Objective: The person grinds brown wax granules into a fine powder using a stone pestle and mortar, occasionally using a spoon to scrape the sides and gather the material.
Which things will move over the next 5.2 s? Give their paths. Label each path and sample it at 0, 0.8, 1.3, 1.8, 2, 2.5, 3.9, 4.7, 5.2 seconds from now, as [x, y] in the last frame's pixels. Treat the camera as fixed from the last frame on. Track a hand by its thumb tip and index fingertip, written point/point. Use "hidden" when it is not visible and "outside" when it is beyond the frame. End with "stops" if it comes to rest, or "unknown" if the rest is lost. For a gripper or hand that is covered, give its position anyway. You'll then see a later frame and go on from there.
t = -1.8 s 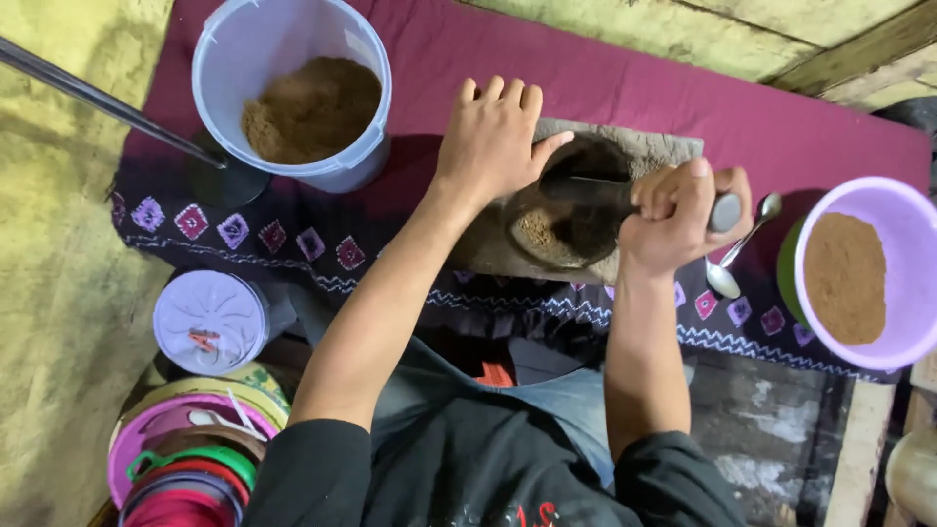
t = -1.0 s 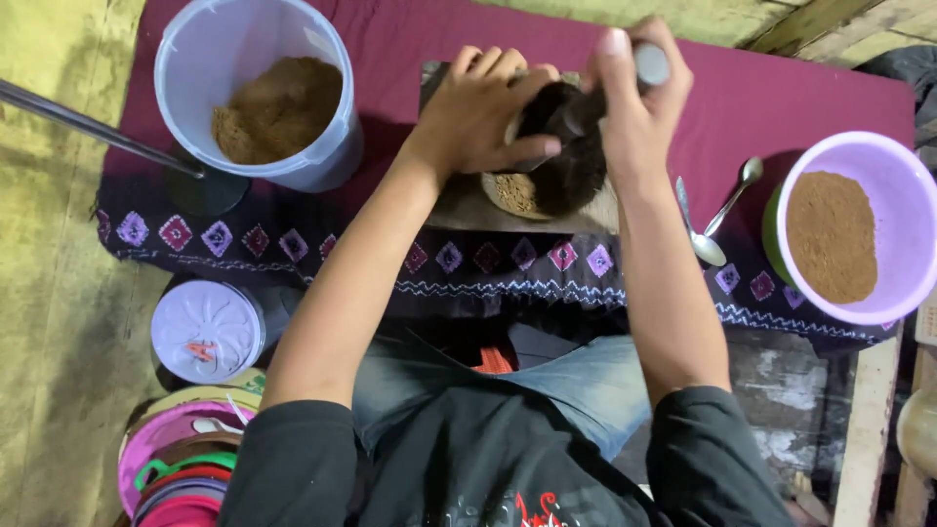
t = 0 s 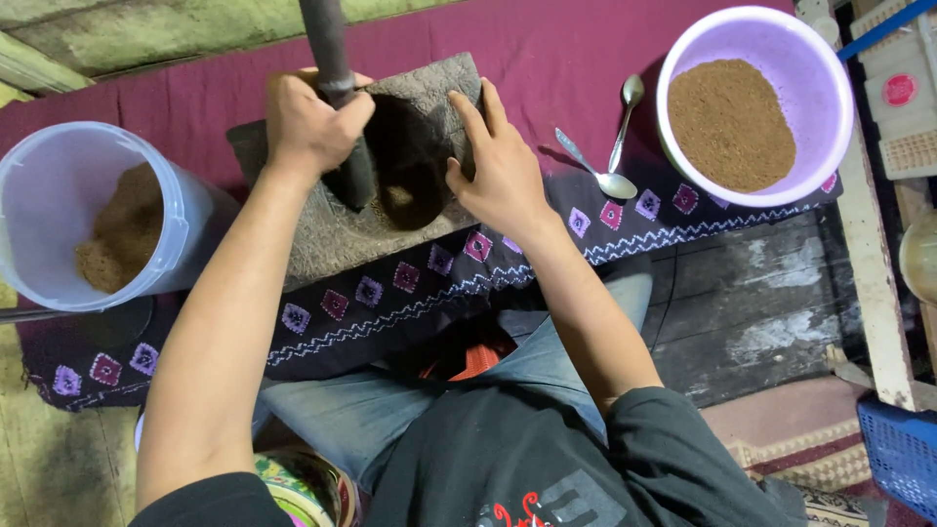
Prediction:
dark stone pestle: [337, 91] [371, 132] [376, 134] [368, 119] stops
metal spoon with pointed handle: [594, 168] [575, 156] [587, 174] [414, 169] [425, 198] hidden [396, 222] [407, 168] [422, 180]
left hand: [366, 97]/[365, 107] [388, 123]/[365, 145] [387, 119]/[367, 140] [383, 119]/[353, 139] [379, 121]/[362, 122] [386, 118]/[366, 125] [386, 113]/[360, 127] [384, 116]/[360, 133] [384, 115]/[361, 135]
right hand: [456, 161]/[455, 95] [582, 160]/[589, 142] [610, 143]/[596, 140] [431, 185]/[428, 184] [448, 186]/[420, 181] [430, 167]/[423, 165] [447, 227]/[440, 242] [421, 168]/[421, 167] [430, 148]/[440, 158]

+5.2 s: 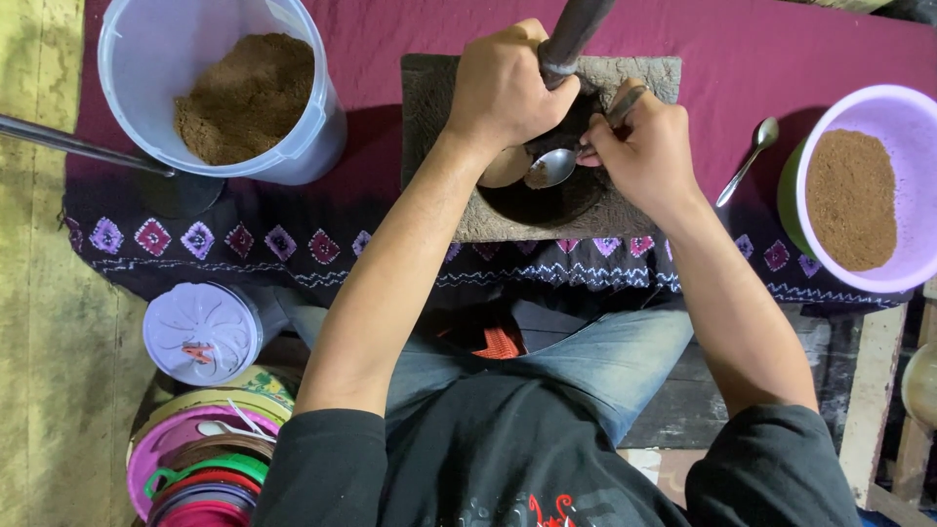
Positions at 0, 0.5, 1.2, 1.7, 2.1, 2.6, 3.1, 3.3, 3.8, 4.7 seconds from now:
dark stone pestle: [553, 70] [546, 67] [536, 71] [533, 69] [523, 63] [524, 67] [549, 73] [553, 72] [605, 154] [551, 121]
metal spoon with pointed handle: [583, 149] [587, 169] [549, 197] [547, 137] [712, 109] [709, 160] stops
left hand: [565, 67]/[534, 80] [564, 65]/[535, 84] [556, 64]/[517, 93] [550, 67]/[514, 94] [552, 65]/[516, 89] [550, 68]/[509, 92] [567, 83]/[531, 102] [571, 93]/[558, 60] [523, 51]/[491, 52] [528, 57]/[486, 52]
right hand: [594, 118]/[603, 132] [592, 154]/[608, 170] [565, 218]/[579, 236] [593, 162]/[573, 161] [746, 104]/[733, 106] [737, 134]/[760, 146] [635, 40]/outside outside [698, 133]/[666, 179] [600, 76]/[560, 125]

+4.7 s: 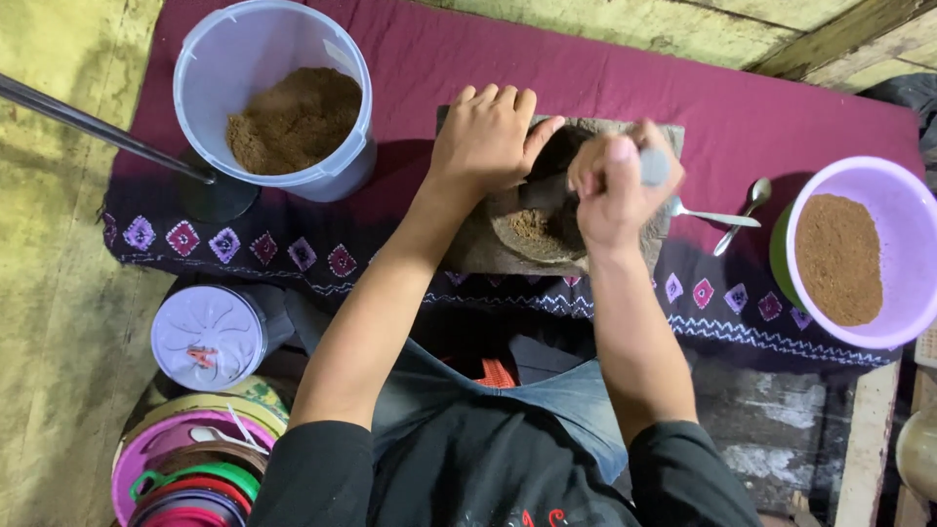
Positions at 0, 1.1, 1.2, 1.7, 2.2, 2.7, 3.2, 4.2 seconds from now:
dark stone pestle: [586, 181] [604, 207] [608, 208] [621, 217] [622, 217] [655, 213] [605, 197] [616, 202]
right hand: [632, 149]/[591, 185] [631, 176]/[639, 209] [638, 180]/[644, 212] [669, 192]/[672, 227] [675, 195]/[673, 230] [730, 206]/[744, 239] [642, 163]/[649, 200] [650, 174]/[654, 204]

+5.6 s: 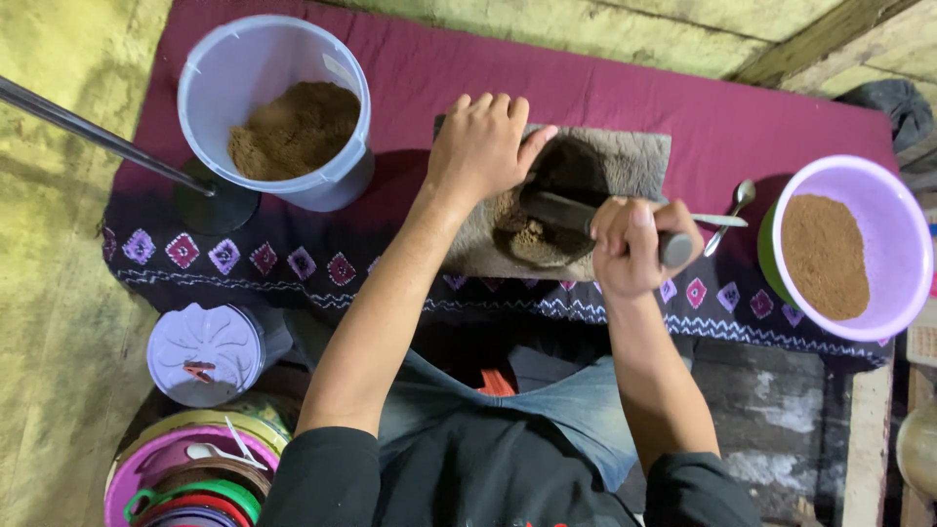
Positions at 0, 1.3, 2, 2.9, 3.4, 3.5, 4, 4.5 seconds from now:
dark stone pestle: [600, 224] [593, 216] [589, 223] [627, 255] [592, 223] [597, 217] [602, 137] [604, 136]
left hand: [556, 126]/[519, 114] [550, 125]/[512, 117] [552, 126]/[513, 117] [549, 132]/[512, 123] [550, 130]/[513, 120] [550, 129]/[512, 120] [558, 117]/[513, 114] [571, 139]/[545, 106]
right hand: [642, 205]/[639, 242] [630, 198]/[635, 233] [635, 216]/[633, 249] [661, 251]/[665, 286] [627, 201]/[632, 240] [630, 191]/[632, 231] [602, 91]/[611, 91] [619, 89]/[604, 90]

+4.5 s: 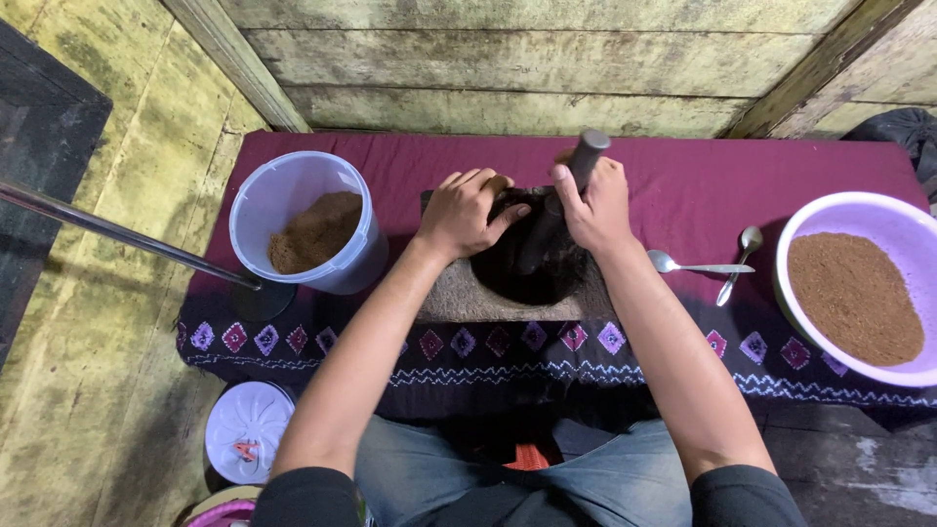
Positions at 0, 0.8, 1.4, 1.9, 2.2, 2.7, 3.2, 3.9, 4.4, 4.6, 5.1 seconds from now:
dark stone pestle: [556, 205] [508, 202] [505, 224] [481, 227] [481, 226] [474, 228] [471, 224] [472, 217] [471, 231] [471, 233] [476, 238]
left hand: [530, 211]/[508, 187] [536, 191]/[525, 192] [545, 187]/[535, 228] [516, 189]/[507, 234] [512, 193]/[501, 230] [506, 196]/[493, 234] [503, 193]/[492, 230] [498, 184]/[491, 223] [499, 199]/[490, 234] [498, 204]/[484, 240] [507, 200]/[495, 231]
right hand: [558, 168]/[552, 169] [551, 172]/[563, 185] [540, 189]/[548, 199] [520, 193]/[549, 198] [519, 189]/[552, 197] [520, 187]/[554, 199] [525, 186]/[557, 194] [527, 183]/[560, 189] [531, 186]/[566, 200] [530, 190]/[565, 204] [533, 191]/[564, 193]

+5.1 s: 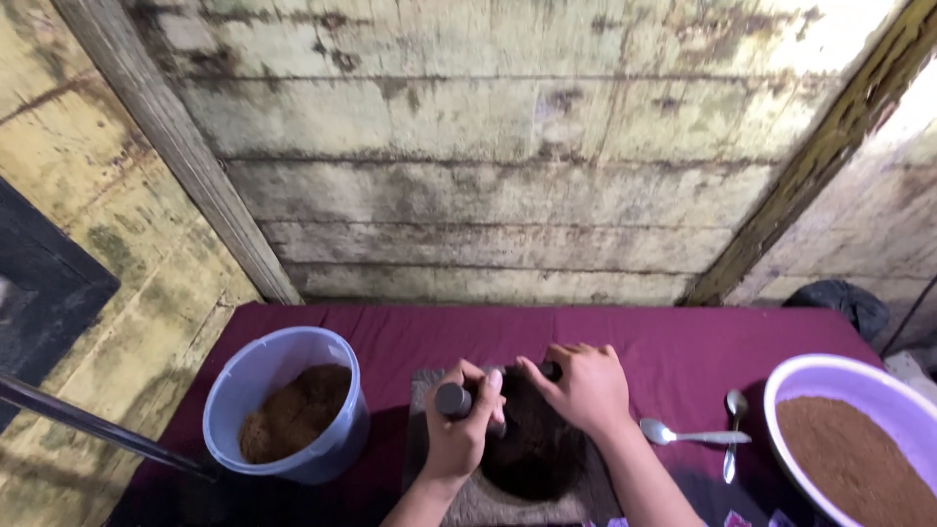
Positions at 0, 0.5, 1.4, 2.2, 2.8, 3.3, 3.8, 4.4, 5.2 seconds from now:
dark stone pestle: [470, 411] [479, 418] [494, 426] [479, 453] [492, 428] [500, 424] [496, 427] [481, 413] [463, 435]
left hand: [497, 375]/[487, 404] [511, 381]/[498, 429] [533, 404]/[516, 445] [527, 420]/[497, 470] [511, 390]/[494, 442] [530, 399]/[510, 445] [529, 399]/[512, 435] [512, 382]/[492, 427] [505, 392]/[479, 436]
right hand: [519, 363]/[546, 363] [512, 368]/[541, 367] [509, 370]/[536, 369] [507, 368]/[537, 368] [500, 372]/[526, 361] [501, 380]/[522, 368] [500, 384]/[520, 362] [508, 376]/[526, 365] [498, 382]/[521, 364]

